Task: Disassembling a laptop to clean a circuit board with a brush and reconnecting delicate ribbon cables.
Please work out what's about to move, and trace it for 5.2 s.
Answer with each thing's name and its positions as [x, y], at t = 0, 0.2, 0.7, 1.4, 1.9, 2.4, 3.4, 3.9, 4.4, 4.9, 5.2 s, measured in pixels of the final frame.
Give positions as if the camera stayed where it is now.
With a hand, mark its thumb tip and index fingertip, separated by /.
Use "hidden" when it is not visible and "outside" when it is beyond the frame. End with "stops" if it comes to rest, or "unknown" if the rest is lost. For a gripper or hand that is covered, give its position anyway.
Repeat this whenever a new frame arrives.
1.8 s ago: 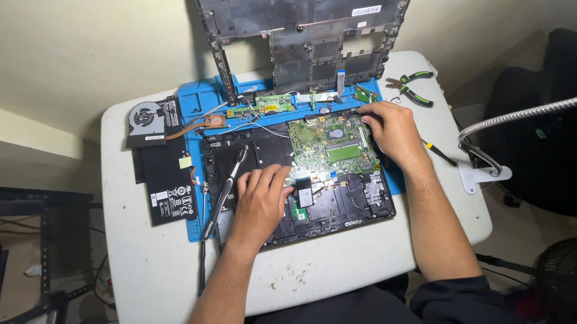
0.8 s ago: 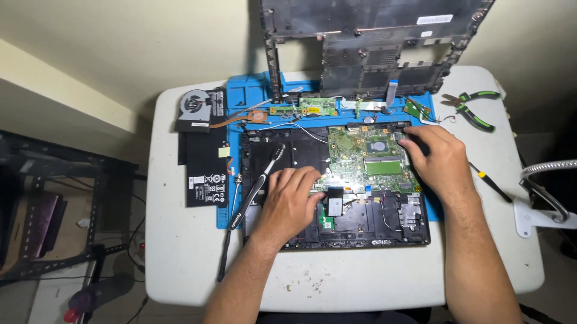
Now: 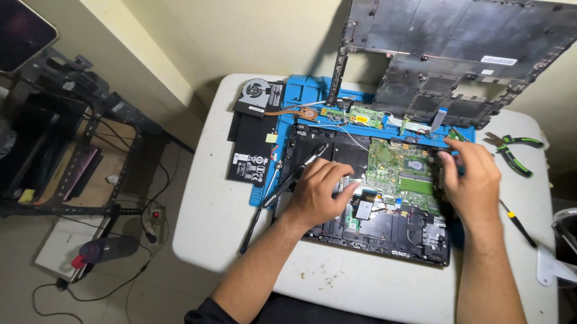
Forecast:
black and white toothbrush: [295, 175] [295, 175] [295, 175] [295, 175] [294, 178] [325, 204] [305, 164] [323, 159] [348, 203] [352, 207] [354, 205]
long narrow green circuit board: [352, 116] [352, 116] [346, 116] [393, 90] [425, 151] [407, 165] [410, 165] [395, 168] [401, 170] stops
left hand: [357, 185]/[353, 175] [355, 183]/[350, 177] [351, 187]/[348, 183] [330, 171]/[322, 168] [295, 190]/[287, 180] [323, 212]/[324, 207] [328, 166]/[328, 164] [328, 166]/[329, 150] [344, 208]/[359, 191] [349, 213]/[362, 195] [352, 212]/[362, 193]
right hand: [445, 152]/[445, 143] [398, 141]/[397, 128] [367, 131]/[369, 107] [400, 108]/[412, 94] [418, 172]/[420, 159] [398, 189]/[398, 175] [400, 188]/[406, 171] [392, 190]/[392, 174] [389, 191]/[390, 179] [389, 193]/[390, 184] [385, 194]/[385, 187]

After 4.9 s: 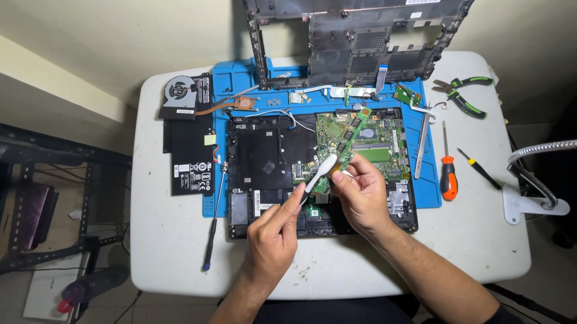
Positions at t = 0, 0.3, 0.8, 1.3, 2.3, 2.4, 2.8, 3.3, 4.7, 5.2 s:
black and white toothbrush: [301, 198] [301, 196] [304, 200] [300, 196] [300, 203] [295, 202] [293, 214] [298, 211] [295, 207] [300, 194]
long narrow green circuit board: [345, 149] [340, 153] [371, 134] [341, 154] [352, 142] [335, 155] [376, 135] [367, 146] [347, 171] [333, 187]
left hand: [294, 208]/[301, 187] [297, 206]/[300, 185] [299, 212]/[305, 192] [295, 206]/[301, 185] [294, 215]/[300, 193] [290, 210]/[296, 188] [285, 225]/[292, 202] [292, 223]/[298, 199] [291, 220]/[294, 197] [295, 208]/[301, 188]
right hand: [334, 175]/[335, 164] [329, 178]/[329, 170] [354, 159]/[359, 153] [333, 178]/[333, 169] [341, 167]/[343, 158] [325, 181]/[325, 169] [363, 153]/[366, 137] [349, 168]/[354, 157] [352, 159]/[342, 156] [335, 174]/[324, 168]

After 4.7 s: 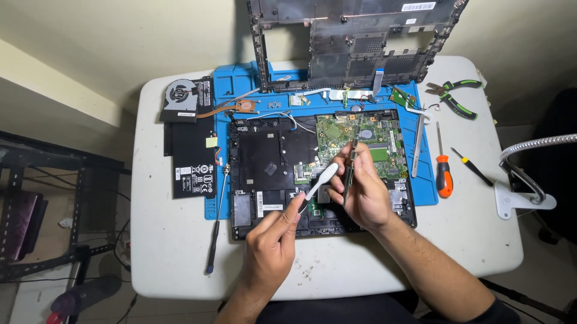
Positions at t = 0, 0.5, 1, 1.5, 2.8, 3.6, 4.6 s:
black and white toothbrush: [302, 204] [306, 193] [295, 182] [306, 191] [297, 189] [283, 172] [290, 181]
long narrow green circuit board: [350, 169] [336, 185] [329, 188] [337, 187] [339, 182] [337, 180] [331, 172]
left hand: [296, 218]/[300, 195] [299, 207]/[306, 186] [289, 197]/[294, 179] [295, 204]/[305, 186] [286, 198]/[302, 185] [271, 183]/[285, 166] [278, 191]/[291, 177]
right hand: [355, 158]/[344, 154] [338, 173]/[327, 167] [331, 179]/[315, 175] [338, 174]/[326, 169] [343, 169]/[323, 148] [342, 170]/[318, 153] [339, 169]/[325, 157]

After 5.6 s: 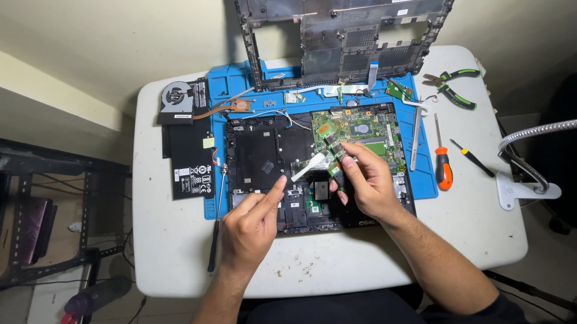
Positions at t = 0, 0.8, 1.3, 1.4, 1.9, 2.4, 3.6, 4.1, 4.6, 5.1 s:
black and white toothbrush: [285, 185] [298, 186] [298, 189] [295, 189] [289, 191] [295, 193] [284, 199] [300, 208] [290, 201] [270, 210]
long narrow green circuit board: [337, 159] [344, 158] [326, 162] [325, 163] [312, 171] [334, 150] [354, 144] [360, 143] [360, 149] [357, 177]
left hand: [274, 195]/[284, 179] [290, 196]/[300, 182] [284, 198]/[297, 183] [284, 196]/[294, 182] [280, 195]/[292, 186] [273, 201]/[295, 187] [269, 205]/[283, 193] [289, 217]/[300, 200] [282, 213]/[288, 194] [256, 219]/[266, 203]
right hand: [346, 161]/[336, 145] [355, 158]/[339, 144] [329, 186]/[321, 152] [332, 186]/[325, 153] [322, 191]/[305, 162] [343, 161]/[330, 135] [360, 150]/[346, 117] [361, 156]/[360, 116] [347, 162]/[354, 138] [333, 190]/[349, 178]

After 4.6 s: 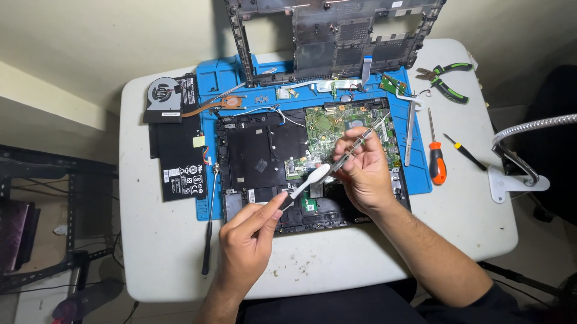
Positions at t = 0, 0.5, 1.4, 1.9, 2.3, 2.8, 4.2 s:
black and white toothbrush: [286, 202] [264, 212] [276, 200] [268, 209] [267, 205] [268, 203] [268, 193]
long narrow green circuit board: [355, 147] [353, 175] [354, 173] [347, 182] [347, 179] [342, 175] [349, 161]
left hand: [277, 214]/[283, 194] [251, 221]/[260, 205] [262, 207]/[274, 196] [254, 216]/[266, 202] [252, 212]/[264, 198] [253, 208]/[265, 196] [247, 199]/[266, 189]
right hand: [342, 160]/[349, 135] [329, 189]/[345, 176] [331, 185]/[351, 169] [321, 192]/[342, 182] [325, 187]/[344, 179] [322, 182]/[339, 173] [327, 171]/[344, 162]

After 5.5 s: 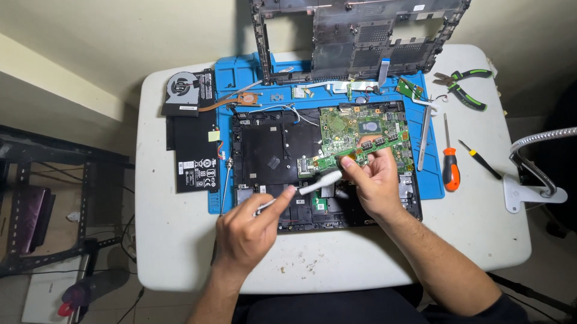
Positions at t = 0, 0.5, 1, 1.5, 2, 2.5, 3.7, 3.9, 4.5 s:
black and white toothbrush: [291, 194] [302, 213] [276, 197] [278, 195] [266, 188] [276, 188] [238, 196] [268, 200] [232, 183]
long narrow green circuit board: [360, 151] [371, 149] [323, 160] [317, 169] [315, 172] [305, 189] [324, 169] [319, 171] [324, 161]
left hand: [272, 199]/[292, 190] [281, 216]/[300, 206] [265, 205]/[273, 192] [263, 200]/[277, 193] [245, 192]/[265, 185] [256, 193]/[273, 186] [219, 201]/[233, 195] [248, 204]/[264, 198] [218, 188]/[227, 181]
right hand: [345, 162]/[359, 154] [351, 161]/[366, 149] [328, 183]/[332, 161] [326, 188]/[325, 165] [327, 185]/[322, 164] [320, 195]/[318, 177] [335, 172]/[334, 159] [333, 173]/[332, 159] [339, 166]/[340, 153]

